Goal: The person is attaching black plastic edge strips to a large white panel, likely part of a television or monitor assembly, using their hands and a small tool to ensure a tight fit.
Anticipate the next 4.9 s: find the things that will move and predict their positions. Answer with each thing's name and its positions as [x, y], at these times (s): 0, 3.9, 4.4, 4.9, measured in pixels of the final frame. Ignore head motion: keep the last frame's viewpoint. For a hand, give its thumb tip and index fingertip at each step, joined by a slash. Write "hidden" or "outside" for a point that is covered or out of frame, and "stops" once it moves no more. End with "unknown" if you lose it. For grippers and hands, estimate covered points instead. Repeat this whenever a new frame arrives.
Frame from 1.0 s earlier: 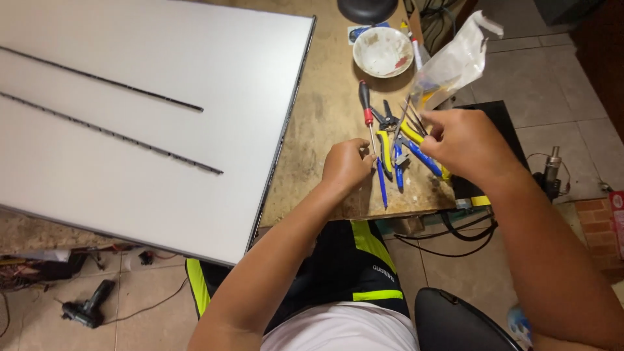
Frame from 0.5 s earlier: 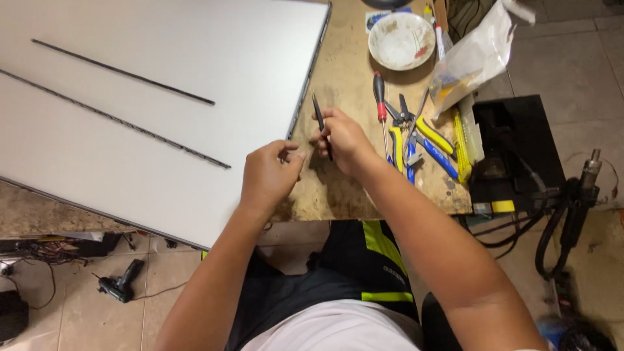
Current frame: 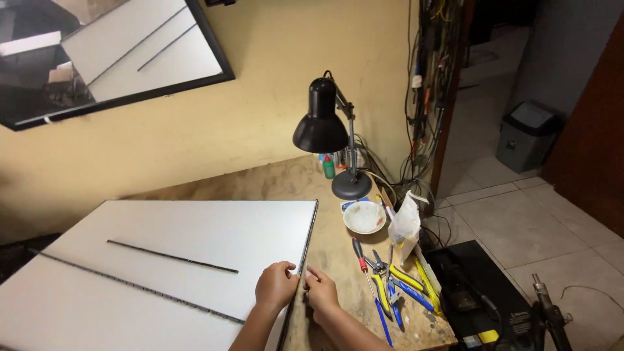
black tweezers: hidden hidden [304, 255] [328, 255]
left hand: [295, 276]/[294, 269] outside [98, 343]/[96, 343] [278, 349]/[271, 342]
right hand: [307, 273]/[306, 266] [181, 152]/[182, 154] [304, 197]/[302, 189] [330, 262]/[333, 255]

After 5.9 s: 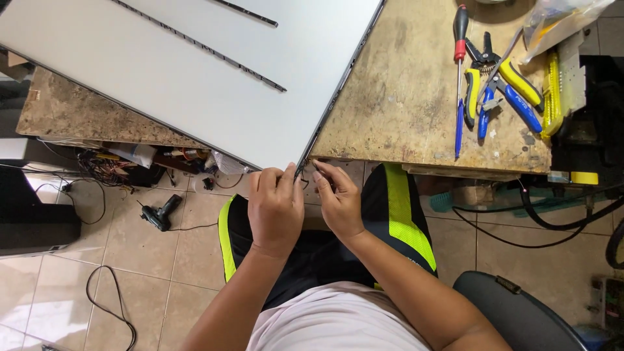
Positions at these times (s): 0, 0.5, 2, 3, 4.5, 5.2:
black tweezers: [323, 175] [321, 194] hidden hidden hidden [328, 151]
left hand: [297, 177]/[292, 167] [296, 186]/[290, 178] [324, 132]/[314, 129] [318, 128]/[317, 130] [325, 127]/[317, 130] [325, 127]/[321, 129]
right hand: [317, 175]/[314, 162] [309, 185]/[306, 177] [334, 120]/[334, 116] [334, 115]/[334, 110] stops

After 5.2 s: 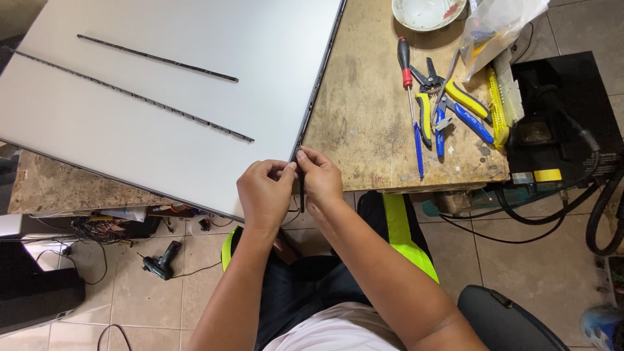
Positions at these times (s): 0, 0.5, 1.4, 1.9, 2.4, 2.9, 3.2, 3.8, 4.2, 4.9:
left hand: [292, 166]/[288, 169] [292, 167]/[289, 167] [293, 166]/[288, 165] [293, 166]/[290, 166] [294, 165]/[289, 166] [303, 146]/[291, 142] [313, 111]/[306, 105] stops
right hand: [300, 153]/[298, 148] [300, 150]/[300, 146] [301, 152]/[298, 148] [303, 148]/[301, 145] [303, 147]/[302, 144] [326, 97]/[326, 96] [320, 93]/[321, 89] [320, 92]/[319, 88] [327, 91]/[322, 87] [322, 91]/[321, 89]

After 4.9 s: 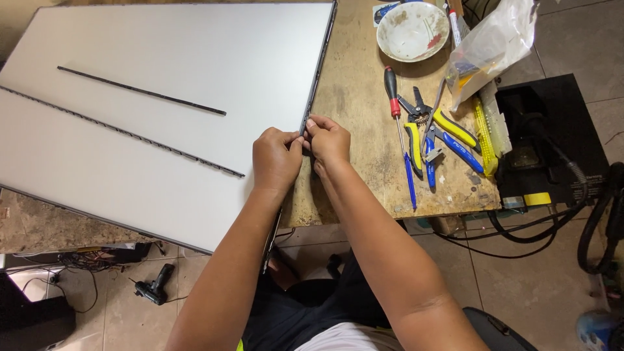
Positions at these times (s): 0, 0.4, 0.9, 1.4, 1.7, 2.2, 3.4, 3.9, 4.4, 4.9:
large white panel: [154, 105] [154, 105] [154, 105] [154, 105] [154, 105] [154, 105] [121, 126] [68, 90] stops
long black edge strip: [105, 127] [105, 127] [105, 127] [105, 127] [105, 127] [105, 127] [105, 127] [105, 127] [105, 127] [101, 147]
short black edge strip: [140, 90] [140, 90] [140, 90] [140, 90] [140, 90] [140, 90] [150, 3] outside outside outside
short black edge strip: [305, 123] [306, 125] [306, 127] [305, 127] [342, 126] [297, 122] outside outside outside outside
black tweezers: hidden [310, 160] [311, 158] [321, 162] hidden hidden hidden hidden hidden [207, 129]
left hand: [299, 141]/[297, 135] [301, 144]/[298, 136] [301, 143]/[300, 139] [303, 135]/[301, 131] [339, 119]/[338, 119] [289, 121]/[279, 116] [38, 208]/[39, 214] unknown
right hand: [311, 120]/[310, 117] [312, 120]/[312, 118] [313, 116]/[313, 115] [323, 123]/[323, 122] [346, 130]/[345, 127] [328, 162]/[327, 145] outside outside [175, 118]/[188, 109] [196, 144]/[195, 142]

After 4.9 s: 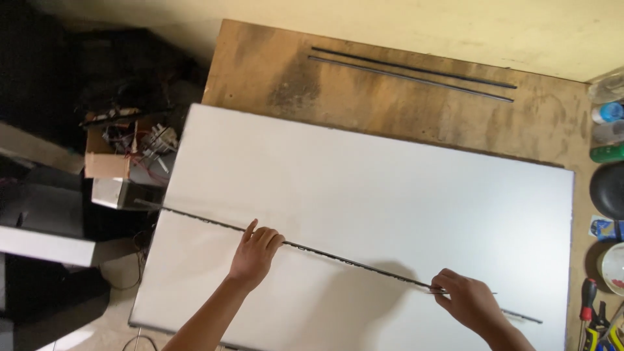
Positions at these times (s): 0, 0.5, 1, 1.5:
long black edge strip: [336, 258] [381, 99] [383, 81] hidden
left hand: [274, 241]/[279, 243] [342, 94]/[342, 91] [346, 72]/[349, 72] [318, 302]/[317, 296]
right hand: [439, 296]/[438, 293] [486, 118]/[483, 110] [486, 90]/[488, 84] [423, 316]/[419, 311]

